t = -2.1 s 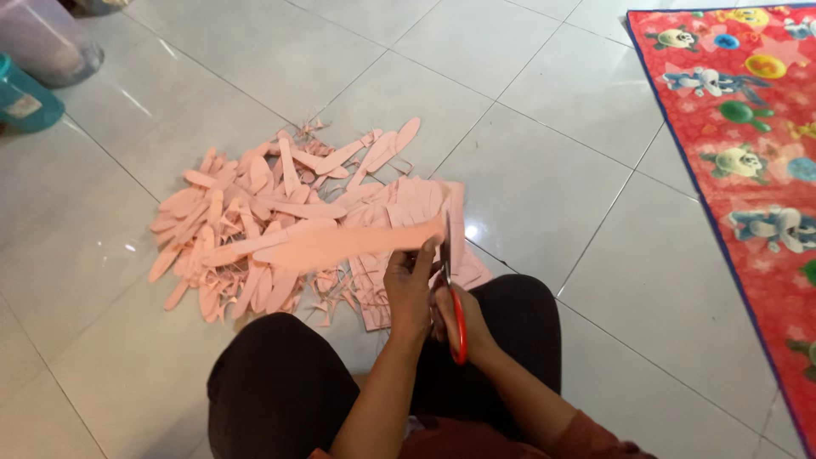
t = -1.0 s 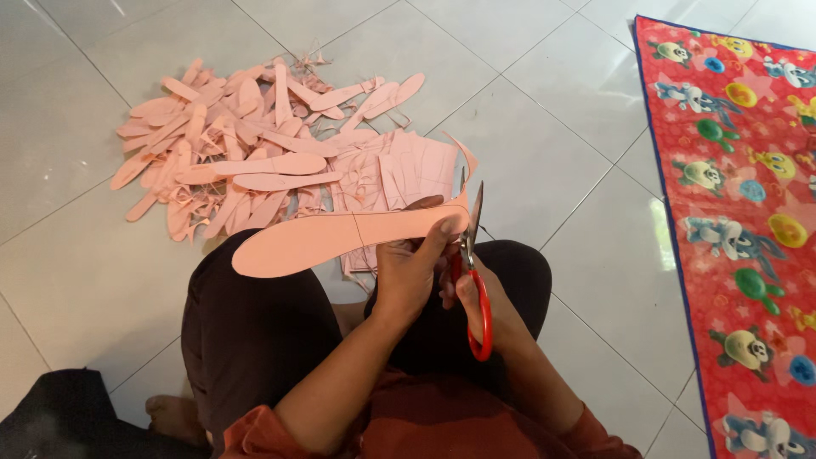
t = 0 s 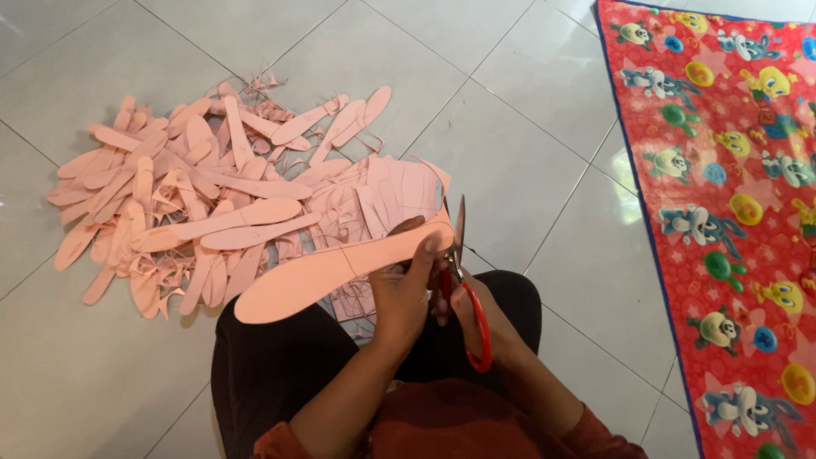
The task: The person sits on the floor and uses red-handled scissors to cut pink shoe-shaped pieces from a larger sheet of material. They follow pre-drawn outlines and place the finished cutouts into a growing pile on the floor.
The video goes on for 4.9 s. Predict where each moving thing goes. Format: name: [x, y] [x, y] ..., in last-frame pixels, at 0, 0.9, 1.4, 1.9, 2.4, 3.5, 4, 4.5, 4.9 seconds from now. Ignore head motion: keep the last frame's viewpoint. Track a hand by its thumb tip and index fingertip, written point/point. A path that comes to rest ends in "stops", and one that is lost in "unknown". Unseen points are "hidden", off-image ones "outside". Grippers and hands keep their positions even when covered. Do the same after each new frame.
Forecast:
red-handled scissors: [458, 277] [450, 268] [447, 271] [455, 276] [460, 290] [465, 286] [466, 287] [464, 292] [470, 293]
pink shoe-sole cutout: [342, 266] [319, 231] [321, 208] [329, 195] [343, 178] [406, 142] [403, 143] [406, 153] [420, 165]
left hand: [432, 238]/[434, 230] [414, 223]/[412, 209] [422, 222]/[405, 201] [433, 232]/[417, 210] [433, 245]/[419, 212] [435, 238]/[413, 201] [433, 233]/[412, 200] [429, 231]/[411, 201] [442, 240]/[426, 209]
right hand: [460, 292]/[430, 281] [446, 279]/[442, 301] [444, 286]/[418, 280] [454, 289]/[445, 301] [456, 302]/[464, 322] [454, 295]/[443, 296] [457, 292]/[463, 315] [452, 305]/[455, 312] [451, 295]/[436, 274]

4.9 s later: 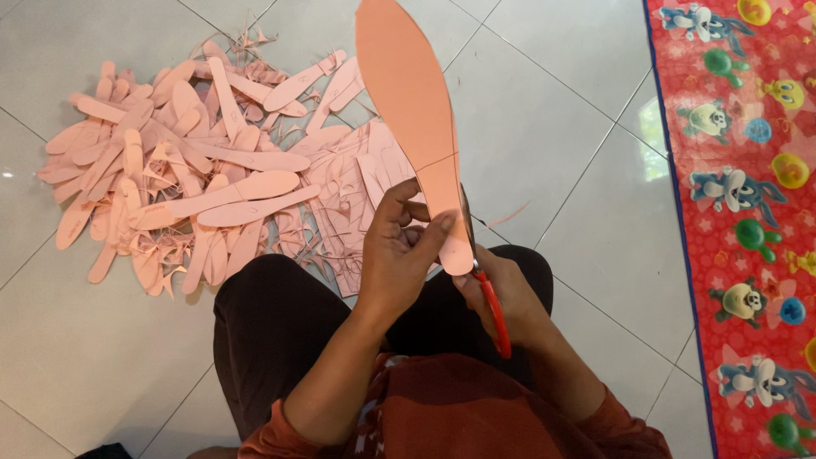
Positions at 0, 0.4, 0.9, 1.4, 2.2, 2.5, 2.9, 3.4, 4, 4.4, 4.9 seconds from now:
red-handled scissors: [478, 272] [478, 274] [488, 297] [490, 303] [482, 280] [485, 287] [475, 273] [479, 264] [488, 266] [489, 245] [496, 233]
pink shoe-sole cutout: [423, 134] [416, 135] [432, 171] [425, 169] [437, 207] [435, 201] [436, 221] [446, 232] [459, 242] [452, 234] [455, 208]
left hand: [447, 218]/[431, 182] [444, 214]/[429, 181] [444, 219]/[424, 184] [441, 218]/[422, 185] [444, 217]/[433, 199] [443, 215]/[428, 188] [435, 207]/[422, 184] [446, 217]/[433, 189] [460, 225]/[450, 197] [449, 217]/[437, 192] [421, 212]/[432, 194]
right hand: [457, 274]/[443, 251] [455, 263]/[452, 275] [453, 270]/[441, 234] [461, 275]/[446, 250] [453, 282]/[449, 236] [458, 276]/[454, 255] [451, 282]/[451, 247] [462, 276]/[457, 251] [458, 271]/[459, 255] [476, 256]/[466, 269] [473, 245]/[472, 258]

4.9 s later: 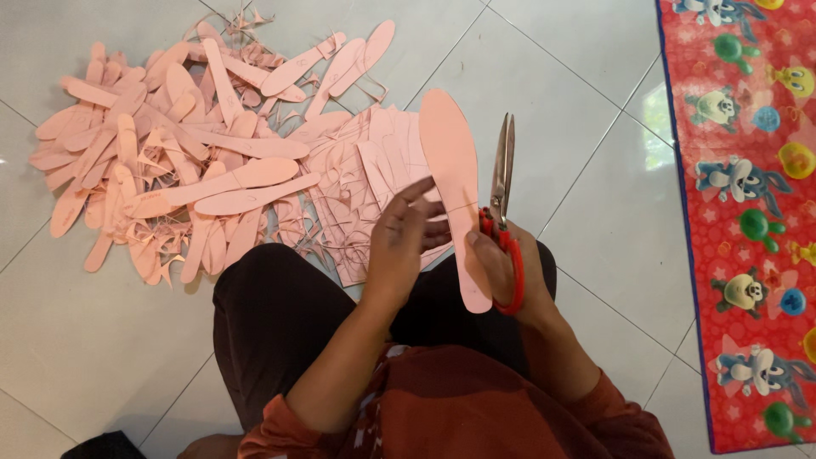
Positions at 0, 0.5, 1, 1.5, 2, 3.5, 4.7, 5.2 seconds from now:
red-handled scissors: [500, 223] [505, 213] [438, 186] [412, 196] [494, 174] [457, 277] [465, 280] [472, 276]
pink shoe-sole cutout: [458, 198] [460, 176] [289, 91] [243, 191] stops
pink sheet with drawn sole outlines: [403, 150] [403, 150] [403, 150] [371, 150] [370, 144] [389, 152] hidden hidden
left hand: [424, 201]/[435, 183] [463, 243]/[451, 210] [325, 165]/[287, 140] [455, 231]/[457, 215] [419, 213]/[387, 192] [432, 195]/[418, 161] [421, 194]/[416, 160] [434, 209]/[432, 183]
right hand: [476, 235]/[475, 248] [479, 217]/[478, 237] [413, 187]/[426, 196] [402, 204]/[418, 194] [445, 190]/[472, 186] [443, 295]/[429, 275] [451, 289]/[459, 304] [459, 284]/[460, 299]

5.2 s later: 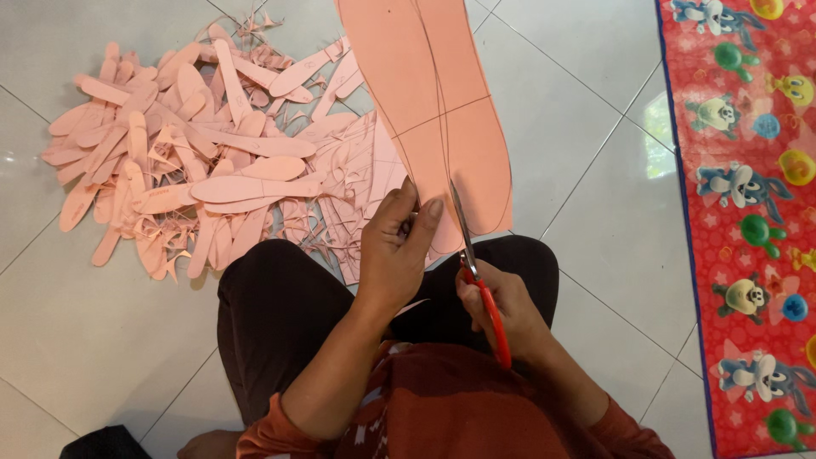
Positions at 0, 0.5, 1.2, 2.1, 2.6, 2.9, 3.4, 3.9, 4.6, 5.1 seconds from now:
pink sheet with drawn sole outlines: [437, 120] [433, 121] [451, 133] [447, 130] [434, 131] [461, 149] [464, 145] [458, 140] [462, 185] [460, 180]
left hand: [438, 207]/[436, 182] [431, 198]/[411, 152] [444, 213]/[431, 173] [445, 213]/[437, 180] [428, 200]/[418, 168] [449, 219]/[449, 194] stops
right hand: [462, 282]/[462, 298] [455, 284]/[466, 302] [465, 278]/[451, 291] [459, 272]/[456, 290] [486, 287]/[454, 301] [479, 275]/[461, 281] [477, 268]/[456, 284] [474, 266]/[467, 297] [481, 276]/[461, 276] [478, 273]/[471, 288]

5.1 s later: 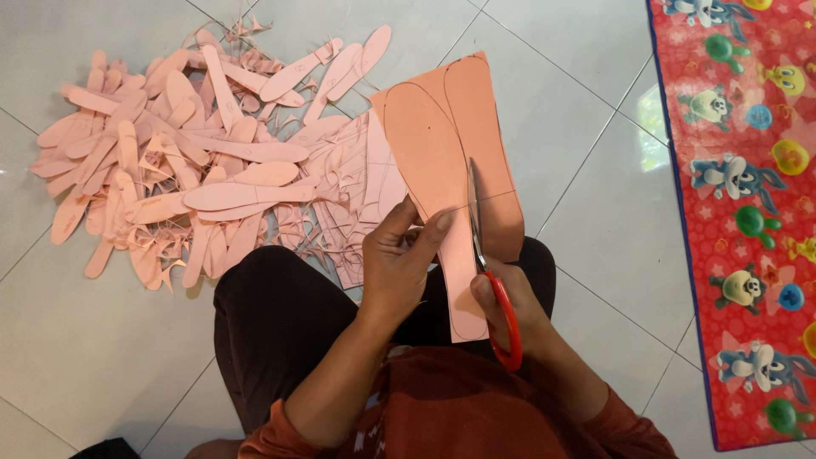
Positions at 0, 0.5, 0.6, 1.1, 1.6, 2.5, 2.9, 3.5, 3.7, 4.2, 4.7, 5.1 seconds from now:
red-handled scissors: [485, 268] [475, 281] [476, 280] [482, 272] [484, 275] [492, 266] [489, 266] [499, 264] [499, 263] [498, 262] stops
pink sheet with drawn sole outlines: [454, 181] [431, 195] [433, 201] [451, 216] [451, 215] [457, 242] [454, 245] [457, 266] [457, 269] [447, 269] [445, 282] [434, 285]
left hand: [445, 219]/[445, 190] [429, 197]/[432, 193] [434, 200]/[437, 196] [452, 215]/[454, 209] [452, 216]/[455, 209] [454, 215]/[453, 219] [450, 214]/[450, 218] [461, 230]/[460, 229] [464, 232]/[462, 232] [457, 229]/[458, 229] [464, 241]/[461, 239] [460, 245]/[456, 248]
right hand: [475, 274]/[469, 289] [464, 289]/[477, 307] [466, 288]/[474, 303] [472, 282]/[465, 284] [476, 285]/[483, 302] [485, 279]/[461, 268] [484, 280]/[468, 293] [499, 279]/[472, 284] [495, 278]/[467, 273] [497, 270]/[488, 295] [506, 275]/[481, 287] [504, 269]/[476, 276]

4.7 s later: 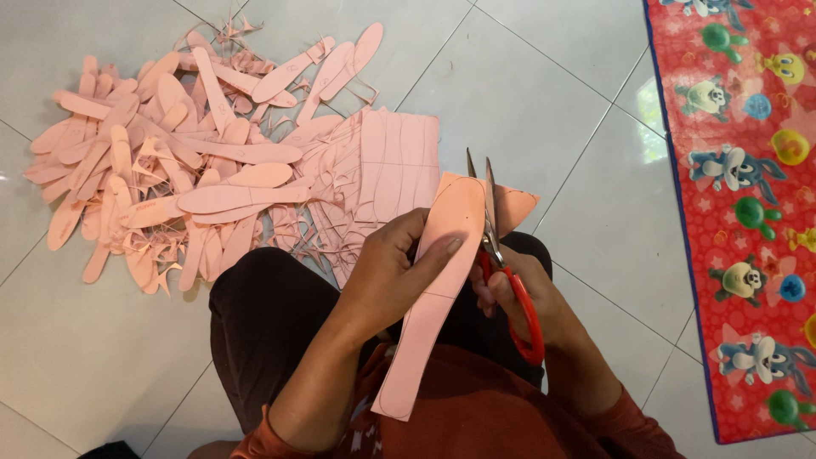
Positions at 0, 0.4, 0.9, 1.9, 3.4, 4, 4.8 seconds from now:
red-handled scissors: [495, 258] [493, 252] [486, 248] [468, 227] [463, 247] [472, 254] [472, 269]
pink sheet with drawn sole outlines: [440, 280] [429, 284] [417, 279] [371, 234] [330, 206] [341, 194] [334, 161]
left hand: [458, 239]/[456, 237] [454, 243]/[450, 246] [448, 241]/[434, 251] [424, 209]/[441, 215] [440, 207]/[445, 208] [443, 214]/[448, 213] [424, 229]/[429, 228]
right hand: [500, 272]/[477, 285] [499, 266]/[472, 274] [482, 256]/[474, 274] [466, 235]/[434, 242] [456, 263]/[434, 236] [471, 271]/[465, 293] [469, 290]/[484, 303]

